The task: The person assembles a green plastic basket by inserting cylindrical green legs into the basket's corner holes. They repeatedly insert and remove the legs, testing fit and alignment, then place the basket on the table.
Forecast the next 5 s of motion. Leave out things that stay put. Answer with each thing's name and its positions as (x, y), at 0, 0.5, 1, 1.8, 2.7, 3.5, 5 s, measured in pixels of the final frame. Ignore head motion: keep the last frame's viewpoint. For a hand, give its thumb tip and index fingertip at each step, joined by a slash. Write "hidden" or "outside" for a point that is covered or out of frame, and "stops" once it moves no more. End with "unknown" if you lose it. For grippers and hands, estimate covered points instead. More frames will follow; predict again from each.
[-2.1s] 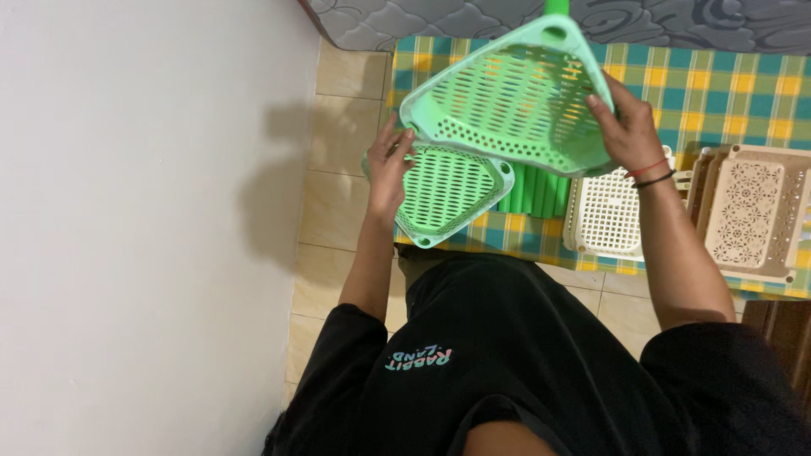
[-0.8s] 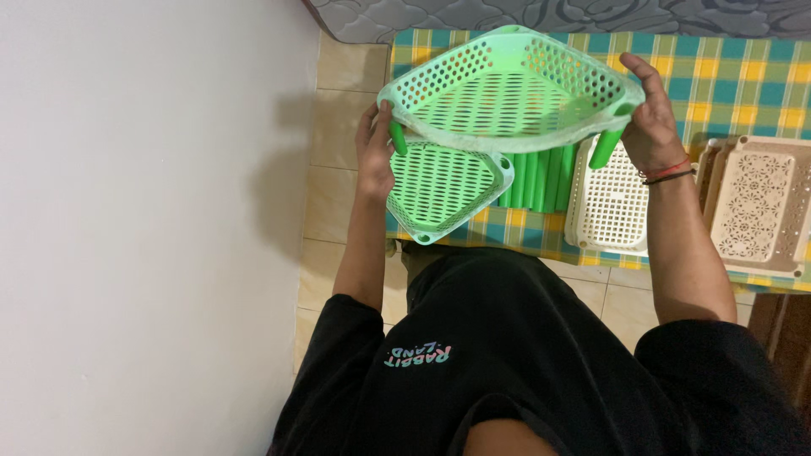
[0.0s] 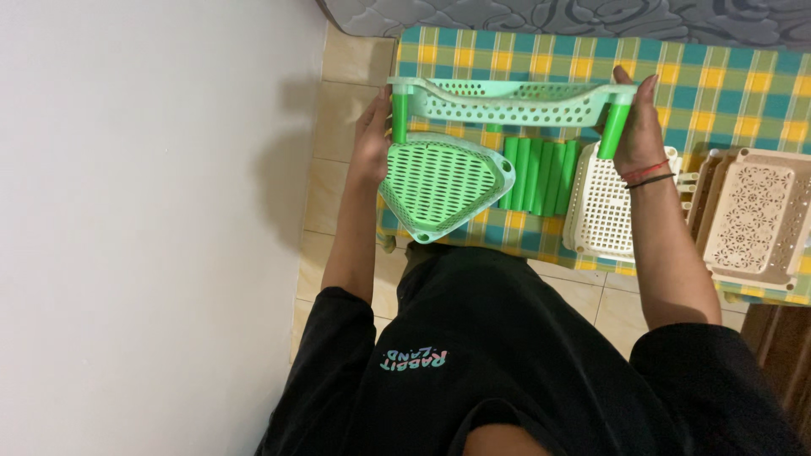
green triangular basket with legs: (509, 104) (512, 90) (503, 79) (496, 60) (494, 62) (501, 64) (501, 64)
green plastic tube: (566, 177) (566, 177) (566, 177) (566, 177) (566, 177) (566, 177) (584, 160)
left hand: (381, 94)/(398, 90) (395, 88)/(406, 85) (409, 77)/(411, 81) (421, 87)/(419, 85) (429, 108)/(413, 67) (476, 138)/(471, 107) (565, 142)/(586, 120)
right hand: (658, 81)/(618, 71) (636, 94)/(619, 87) (596, 102)/(598, 85) (570, 97)/(581, 73) (540, 116)/(576, 79) (565, 159)/(586, 135) (548, 199)/(561, 197)

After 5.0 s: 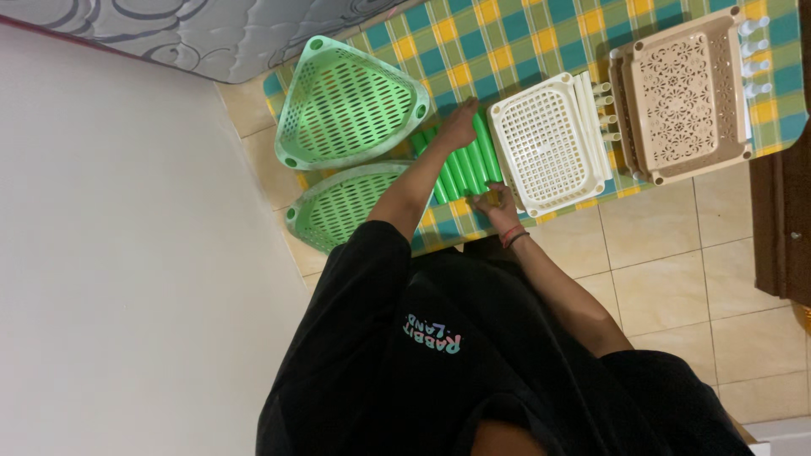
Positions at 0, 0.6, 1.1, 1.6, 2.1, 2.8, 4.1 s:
green plastic tube: (488, 151) (478, 148) (390, 182) (312, 270) (324, 278) (332, 281) (344, 274)
left hand: (469, 126)/(479, 93) (457, 130)/(464, 92) (365, 162)/(344, 140) (300, 256)/(277, 237) (322, 271)/(288, 256) (326, 272)/(288, 256) (344, 234)/(314, 204)
right hand: (475, 198)/(489, 185) (477, 211)/(486, 193) (439, 241)/(454, 193) (398, 281)/(404, 226) (402, 267)/(410, 217) (413, 260)/(424, 215) (381, 263)/(375, 248)

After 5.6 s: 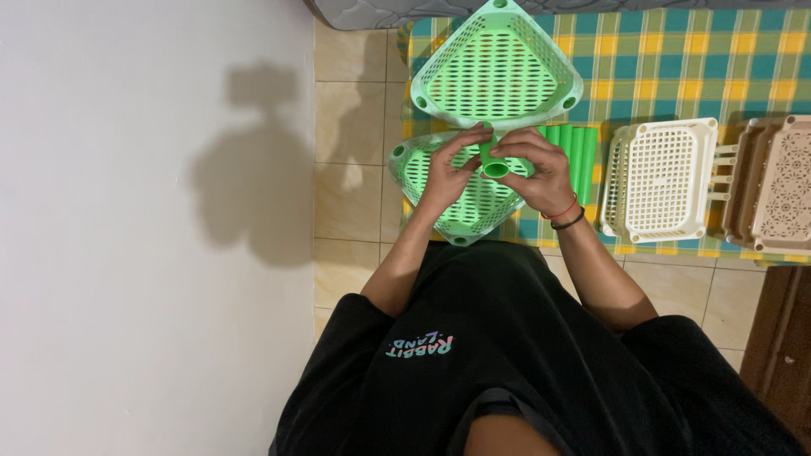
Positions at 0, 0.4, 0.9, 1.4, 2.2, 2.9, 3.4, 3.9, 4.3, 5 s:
green plastic tube: (493, 158) (502, 145) (511, 167) (503, 157) (492, 148) (485, 149) (481, 151) (471, 149) (469, 155) (410, 104)
left hand: (482, 159)/(490, 137) (493, 167)/(492, 146) (494, 183)/(510, 162) (496, 174)/(504, 146) (490, 159)/(486, 140) (486, 154)/(482, 148) (455, 150)/(438, 116) (461, 159)/(460, 141) (459, 163)/(458, 140) (411, 121)/(406, 95)
right hand: (491, 176)/(494, 154) (496, 156)/(505, 134) (510, 120)/(533, 114) (514, 124)/(522, 126) (494, 165)/(499, 144) (487, 180)/(491, 159) (491, 161)/(488, 147) (484, 139)/(472, 142) (466, 166)/(467, 142) (406, 112)/(409, 102)

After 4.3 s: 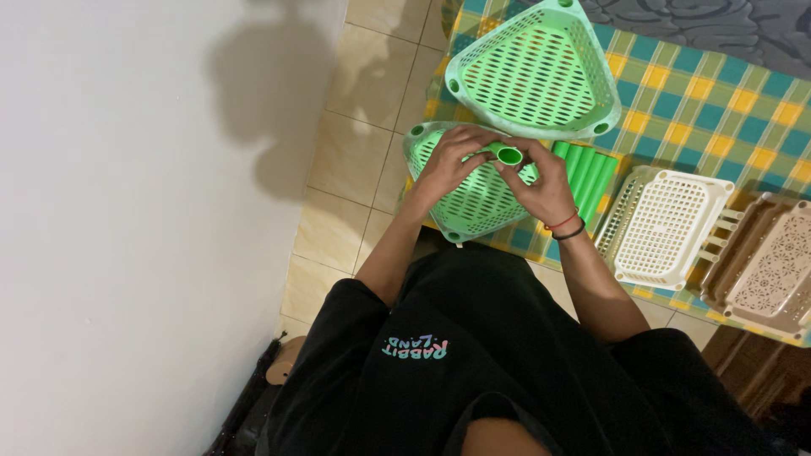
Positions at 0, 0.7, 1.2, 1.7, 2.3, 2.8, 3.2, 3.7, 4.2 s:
green plastic tube: (503, 155) (460, 87) (456, 76) stops
left hand: (490, 160)/(496, 137) (449, 101)/(451, 73) (436, 87)/(441, 64) (435, 70)/(447, 61) (435, 81)/(446, 69) (434, 80)/(446, 69) (435, 79)/(444, 68) (439, 85)/(447, 68) (441, 91)/(448, 53)
right hand: (498, 166)/(506, 141) (448, 91)/(454, 82) (438, 76)/(445, 67) (436, 74)/(443, 64) (437, 79)/(444, 70) (437, 80)/(447, 71) (438, 80)/(449, 68) (440, 75)/(451, 68) (445, 93)/(466, 62)

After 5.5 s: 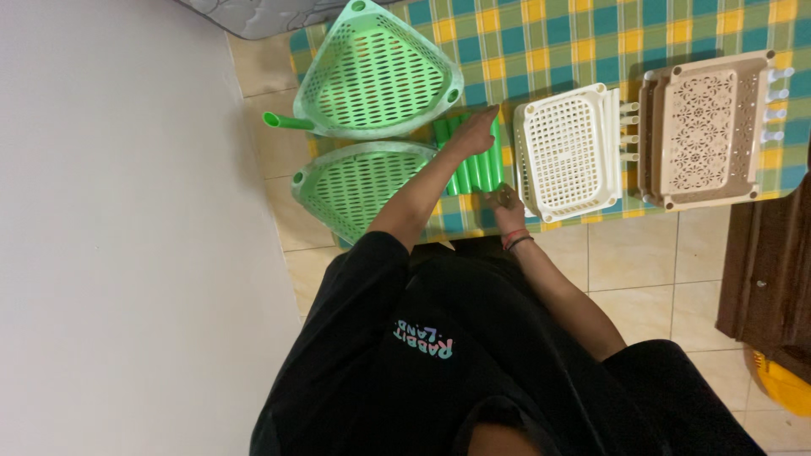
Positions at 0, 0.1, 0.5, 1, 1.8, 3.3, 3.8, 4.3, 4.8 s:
green plastic tube: (495, 152) (492, 152) (490, 149) (470, 136) (382, 177) (395, 167) (397, 155) (396, 166) (422, 178)
left hand: (487, 135)/(497, 101) (483, 131)/(497, 99) (476, 131)/(492, 98) (443, 123)/(453, 80) (380, 152)/(372, 125) (365, 192)/(355, 164) (350, 184)/(328, 153) (384, 194)/(366, 164) (411, 208)/(397, 180)
right hand: (486, 191)/(503, 178) (485, 197)/(502, 185) (480, 200)/(496, 188) (479, 201)/(491, 173) (369, 221)/(364, 196) (425, 164)/(430, 155) (438, 153)/(440, 154) (438, 152)/(429, 160) (419, 179)/(414, 155)

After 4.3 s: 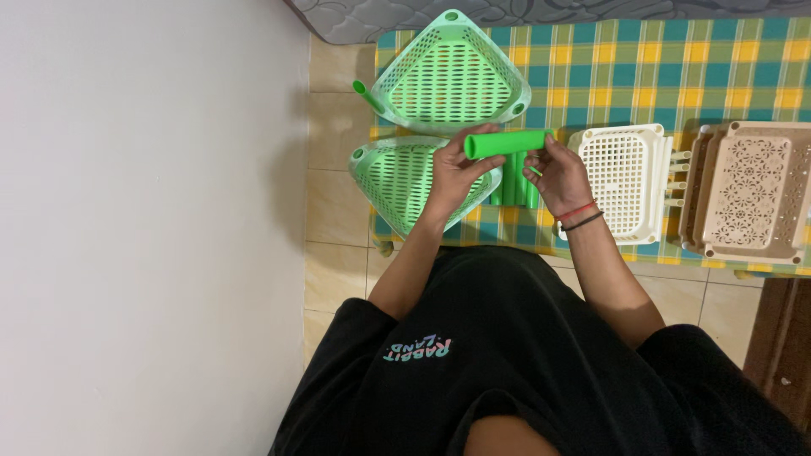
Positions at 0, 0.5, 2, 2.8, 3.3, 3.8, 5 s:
green plastic tube: (506, 143) (529, 158) (480, 78) outside outside outside outside
left hand: (498, 159)/(492, 128) (527, 172)/(528, 139) (470, 100)/(469, 80) outside outside outside outside
right hand: (552, 136)/(539, 143) (521, 161)/(521, 139) (480, 97)/(491, 82) outside outside outside outside

